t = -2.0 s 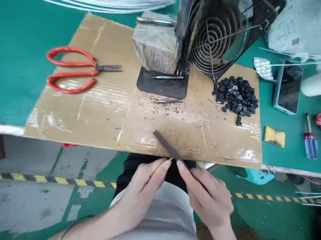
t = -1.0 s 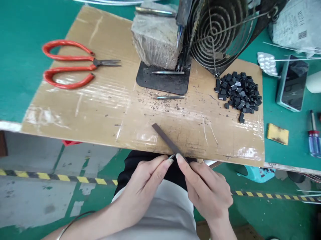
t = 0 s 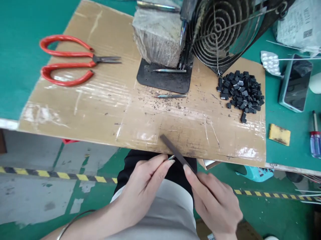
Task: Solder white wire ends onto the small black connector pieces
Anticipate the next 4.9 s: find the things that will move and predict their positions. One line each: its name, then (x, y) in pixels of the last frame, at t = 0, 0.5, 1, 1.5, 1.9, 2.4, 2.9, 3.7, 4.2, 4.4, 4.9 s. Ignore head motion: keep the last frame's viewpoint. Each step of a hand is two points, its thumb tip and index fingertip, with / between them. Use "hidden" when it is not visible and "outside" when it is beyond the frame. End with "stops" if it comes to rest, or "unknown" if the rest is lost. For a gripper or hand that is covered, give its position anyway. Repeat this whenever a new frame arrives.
flat metal hand file: (180, 157) (175, 148) (182, 164) (176, 149) (172, 143) (177, 149) (173, 145) (179, 162) (180, 154) (177, 155) (182, 160)
left hand: (169, 160)/(161, 179) (168, 161)/(166, 179) (163, 162)/(161, 180) (165, 161)/(161, 180) (166, 162)/(161, 183) (166, 160)/(163, 181) (165, 159)/(162, 180) (167, 159)/(159, 181) (165, 160)/(162, 180) (168, 158)/(157, 181) (170, 155)/(154, 181)
right hand: (200, 177)/(183, 167) (198, 176)/(182, 166) (197, 179)/(182, 167) (195, 175)/(180, 167) (192, 166)/(178, 156) (196, 172)/(181, 162) (195, 173)/(178, 162) (198, 178)/(180, 167) (197, 175)/(183, 166) (197, 175)/(181, 166) (200, 175)/(184, 168)

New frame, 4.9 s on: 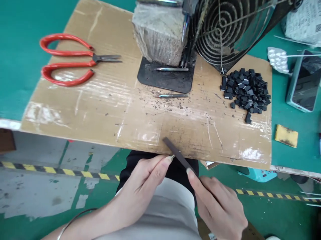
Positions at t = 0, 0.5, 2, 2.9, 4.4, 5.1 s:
flat metal hand file: (183, 161) (174, 146) (164, 172) (175, 145) (176, 149) (175, 148)
left hand: (171, 157)/(155, 182) (170, 154)/(153, 186) (162, 160)/(161, 179) (163, 161)/(157, 183) (164, 161)/(156, 184) (166, 160)/(156, 182)
right hand: (202, 177)/(185, 169) (200, 174)/(181, 166) (198, 194)/(174, 186) (196, 176)/(182, 165) stops

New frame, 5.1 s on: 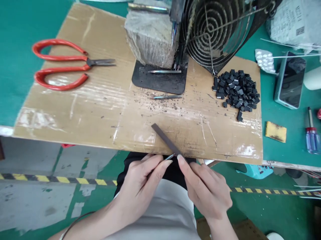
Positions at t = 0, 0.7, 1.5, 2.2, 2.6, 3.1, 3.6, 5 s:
flat metal hand file: (173, 147) (173, 146) (181, 162) (179, 164) (178, 163) (170, 142) (177, 158) (173, 149)
left hand: (164, 160)/(154, 182) (166, 157)/(150, 183) (167, 163)/(160, 187) (167, 155)/(151, 183) (169, 155)/(150, 184) (166, 153)/(148, 183) (160, 160)/(162, 174) (163, 152)/(144, 183)
right hand: (194, 175)/(180, 165) (193, 171)/(180, 164) (198, 179)/(186, 174) (198, 180)/(184, 173) (194, 176)/(181, 169) (193, 174)/(178, 163) (195, 175)/(181, 166) (194, 175)/(179, 164)

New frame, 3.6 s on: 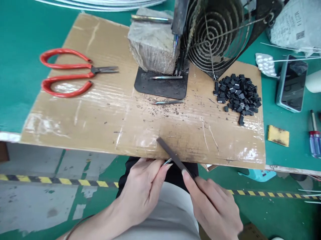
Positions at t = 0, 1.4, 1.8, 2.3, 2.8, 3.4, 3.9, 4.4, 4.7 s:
flat metal hand file: (178, 162) (174, 153) (177, 157) (179, 162) (169, 148) (189, 155) (179, 157) (178, 151) (166, 169)
left hand: (161, 164)/(164, 178) (164, 156)/(146, 187) (163, 155)/(144, 184) (163, 155)/(145, 182) (165, 159)/(153, 185) (165, 158)/(149, 184) (162, 161)/(150, 184) (162, 161)/(152, 183) (160, 163)/(155, 183)
right hand: (196, 179)/(182, 170) (196, 179)/(180, 168) (196, 177)/(182, 166) (193, 177)/(182, 169) (184, 178)/(177, 166) (202, 176)/(197, 170) (195, 176)/(189, 166) (191, 171)/(186, 159) (192, 186)/(177, 179)

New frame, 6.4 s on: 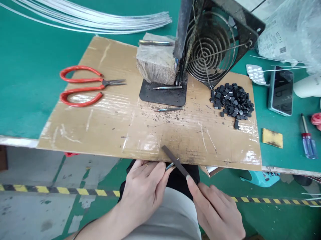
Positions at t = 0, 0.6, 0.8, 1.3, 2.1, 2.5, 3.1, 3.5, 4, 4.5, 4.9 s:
flat metal hand file: (181, 168) (175, 154) (182, 167) (176, 154) (181, 168) (182, 170) (176, 158) (179, 163) (182, 167) (181, 152) (183, 171)
left hand: (165, 165)/(163, 184) (165, 164)/(162, 185) (165, 165)/(161, 185) (165, 164)/(162, 184) (162, 166)/(159, 187) (164, 165)/(163, 186) (164, 166)/(160, 185) (164, 166)/(161, 187) (164, 167)/(160, 187) (166, 166)/(161, 188) (162, 167)/(157, 188)
right hand: (199, 183)/(185, 175) (196, 182)/(182, 172) (198, 182)/(186, 174) (197, 182)/(183, 171) (198, 184)/(186, 176) (198, 183)/(185, 175) (195, 181)/(183, 172) (196, 181)/(185, 172) (198, 182)/(186, 176) (198, 175)/(188, 166) (201, 190)/(188, 181)

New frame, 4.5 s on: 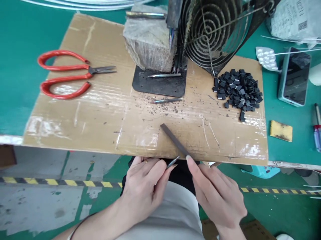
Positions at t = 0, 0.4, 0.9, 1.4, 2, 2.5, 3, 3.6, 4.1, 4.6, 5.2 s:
flat metal hand file: (182, 148) (183, 167) (178, 152) (184, 168) (184, 148) (179, 157) (182, 161) (181, 161) (184, 163) (176, 152) (188, 166)
left hand: (165, 164)/(161, 187) (161, 164)/(155, 186) (164, 164)/(161, 186) (163, 164)/(164, 180) (164, 163)/(160, 185) (165, 163)/(161, 184) (166, 163)/(161, 185) (163, 164)/(163, 182) (167, 162)/(157, 186) (170, 160)/(154, 186) (166, 161)/(155, 185)
right hand: (200, 173)/(189, 163) (203, 188)/(189, 179) (197, 175)/(185, 165) (204, 185)/(191, 177) (205, 173)/(191, 163) (202, 179)/(185, 168) (202, 178)/(188, 169) (200, 179)/(186, 170) (198, 177)/(187, 171) (192, 179)/(185, 170) (205, 180)/(193, 177)

